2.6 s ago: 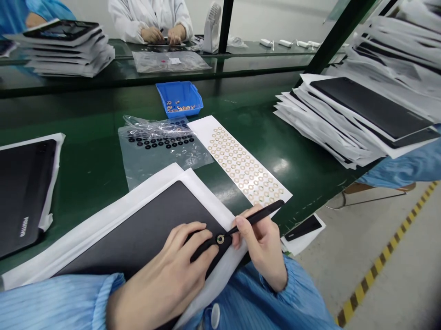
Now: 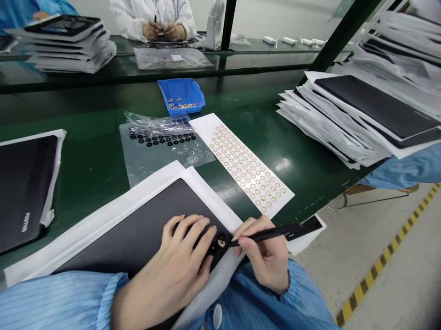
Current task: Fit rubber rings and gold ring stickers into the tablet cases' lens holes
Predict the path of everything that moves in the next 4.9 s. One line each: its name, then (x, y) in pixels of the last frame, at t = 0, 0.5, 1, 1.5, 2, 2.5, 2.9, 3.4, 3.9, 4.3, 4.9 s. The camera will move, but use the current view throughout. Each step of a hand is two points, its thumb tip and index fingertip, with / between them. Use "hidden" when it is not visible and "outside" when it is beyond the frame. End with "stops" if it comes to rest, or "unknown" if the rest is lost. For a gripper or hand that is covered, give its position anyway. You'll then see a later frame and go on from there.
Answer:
black tweezers: (266, 235) (263, 91) (180, 61) (140, 131) (144, 137) (146, 138) (147, 119) (201, 180) (235, 219) (230, 225) (268, 239)
black tablet case on white sleeve: (138, 250) (110, 273) (117, 277) (82, 314) (82, 314) (82, 314) (82, 314) (82, 314) (129, 281) (130, 277) (141, 255)
gold ring sticker: (221, 243) (223, 136) hidden hidden hidden hidden hidden hidden hidden hidden hidden
left hand: (210, 248)/(217, 234) (216, 253)/(219, 231) (216, 252)/(214, 236) (127, 140)/(126, 144) (142, 138)/(143, 141) (144, 138)/(144, 140) (141, 137)/(141, 140) (126, 140)/(120, 137) (195, 210)/(192, 212) (195, 210)/(194, 211) (202, 254)/(219, 241)
right hand: (242, 235)/(242, 243) (227, 108)/(239, 115) (179, 72)/(176, 74) (133, 138)/(139, 141) (142, 140)/(142, 142) (139, 141)/(145, 142) (137, 129)/(144, 134) (194, 201)/(201, 206) (221, 232)/(227, 239) (222, 232)/(238, 234) (232, 228)/(234, 234)

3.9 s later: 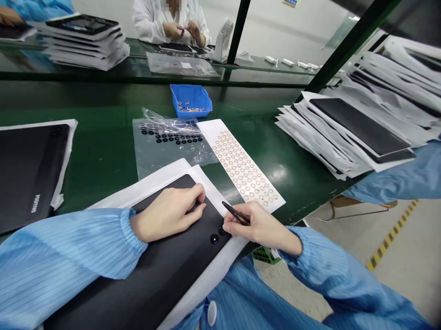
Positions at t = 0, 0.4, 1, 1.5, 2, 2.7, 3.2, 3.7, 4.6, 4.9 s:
black tweezers: (236, 214) (231, 220) (268, 230) (261, 227) (267, 234) (262, 228) (259, 222) (259, 221) (250, 219) (271, 193)
black tablet case on white sleeve: (148, 255) (148, 253) (152, 238) (150, 238) (150, 237) (150, 236) (149, 237) (149, 238) (150, 238) (151, 243)
left hand: (201, 203)/(197, 205) (200, 204)/(199, 205) (206, 244)/(221, 234) (210, 243)/(221, 235) (208, 246)/(219, 236) (205, 243)/(216, 239) (204, 245)/(217, 239) (207, 245)/(217, 238) (210, 249)/(218, 245) (213, 250)/(218, 248)
right hand: (223, 226)/(228, 233) (223, 227)/(239, 228) (235, 220)/(237, 226) (232, 219)/(237, 227) (235, 222)/(239, 231) (232, 219)/(234, 227) (230, 220)/(234, 230) (229, 221)/(236, 230) (237, 215)/(237, 222) (247, 189)/(252, 198)

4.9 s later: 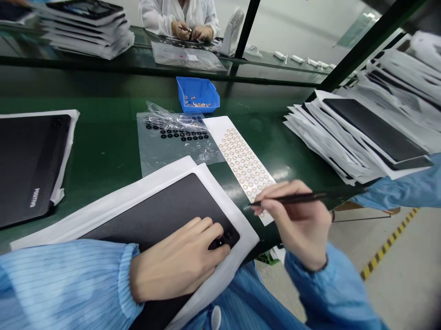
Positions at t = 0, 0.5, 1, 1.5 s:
black tweezers: (288, 200) (223, 133) (219, 136) (225, 136)
left hand: (219, 254)/(223, 251) (213, 256)/(224, 252) (173, 185)/(179, 173) (175, 186)/(179, 177)
right hand: (261, 194)/(264, 203) (203, 139)/(211, 143) (210, 140)/(215, 159) (212, 140)/(216, 146)

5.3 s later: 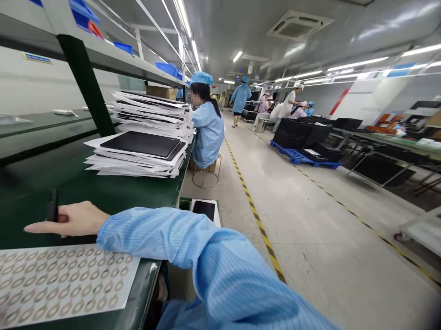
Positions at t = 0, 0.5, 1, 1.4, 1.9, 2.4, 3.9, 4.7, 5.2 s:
black tweezers: (52, 207) (55, 209) (55, 219) (50, 216) (26, 218) outside outside outside outside
right hand: (0, 240)/(56, 238) (12, 250)/(67, 232) (24, 248)/(66, 234) (25, 239)/(57, 235) outside/(30, 240) outside outside outside outside

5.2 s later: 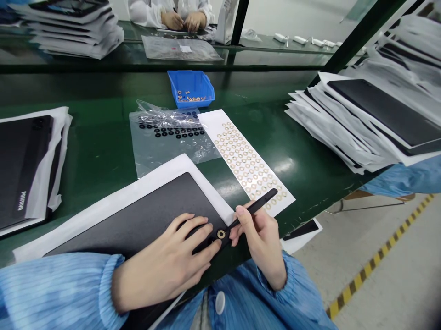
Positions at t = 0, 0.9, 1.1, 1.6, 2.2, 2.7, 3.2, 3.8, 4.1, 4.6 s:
black tweezers: (253, 208) (263, 216) (263, 220) (261, 226) (254, 66) (205, 43) (180, 66) (166, 130) (167, 133) (166, 135)
black tablet case on white sleeve: (141, 246) (142, 247) (141, 247) (141, 249) (131, 257) (146, 235) (133, 252) (125, 267) stops
gold ring sticker: (221, 235) (223, 232) (223, 231) (221, 235) (221, 120) hidden hidden hidden hidden hidden
left hand: (213, 258)/(220, 243) (215, 251)/(221, 236) (213, 248)/(222, 234) (206, 238)/(211, 221) (209, 242)/(215, 221) (215, 225)/(212, 213) (199, 210)/(201, 195) (158, 131)/(157, 135) (159, 131)/(158, 135) (161, 133)/(160, 136)
right hand: (236, 204)/(237, 219) (247, 213)/(240, 221) (245, 218)/(237, 228) (239, 225)/(234, 237) (224, 90)/(231, 104) (192, 54)/(194, 57) (179, 78)/(181, 86) (158, 128)/(159, 131) (159, 134)/(160, 136) (156, 136)/(161, 137)

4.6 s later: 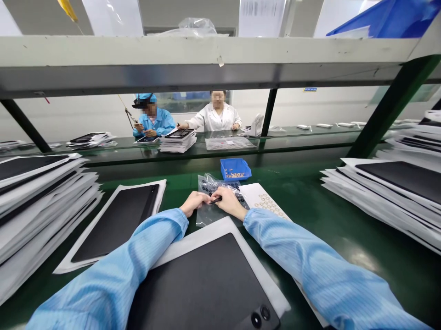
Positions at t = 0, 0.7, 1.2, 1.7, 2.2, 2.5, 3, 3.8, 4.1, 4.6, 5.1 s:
black tweezers: (216, 199) (232, 202) (282, 300) (279, 301) (320, 304) (311, 318) stops
black tablet case on white sleeve: (200, 287) (200, 287) (204, 295) (202, 295) (204, 290) (203, 288) stops
black rubber ring: hidden (225, 218) (265, 314) (266, 314) (266, 314) (263, 306) (262, 306) (262, 307) stops
left hand: (213, 198)/(211, 199) (200, 193)/(198, 190) (241, 281)/(236, 288) (242, 285)/(235, 291) outside/(266, 323) outside/(264, 321) outside/(262, 323) outside/(261, 323) outside/(261, 325) outside/(260, 323) outside/(262, 324)
right hand: (209, 199)/(212, 201) (229, 215)/(232, 222) (269, 309)/(278, 323) (269, 310)/(286, 317) (317, 279)/(290, 309) (272, 296)/(276, 304) (273, 297)/(279, 309) (274, 299)/(279, 312) (272, 301)/(279, 315) (273, 300)/(279, 315) (271, 301)/(284, 321)

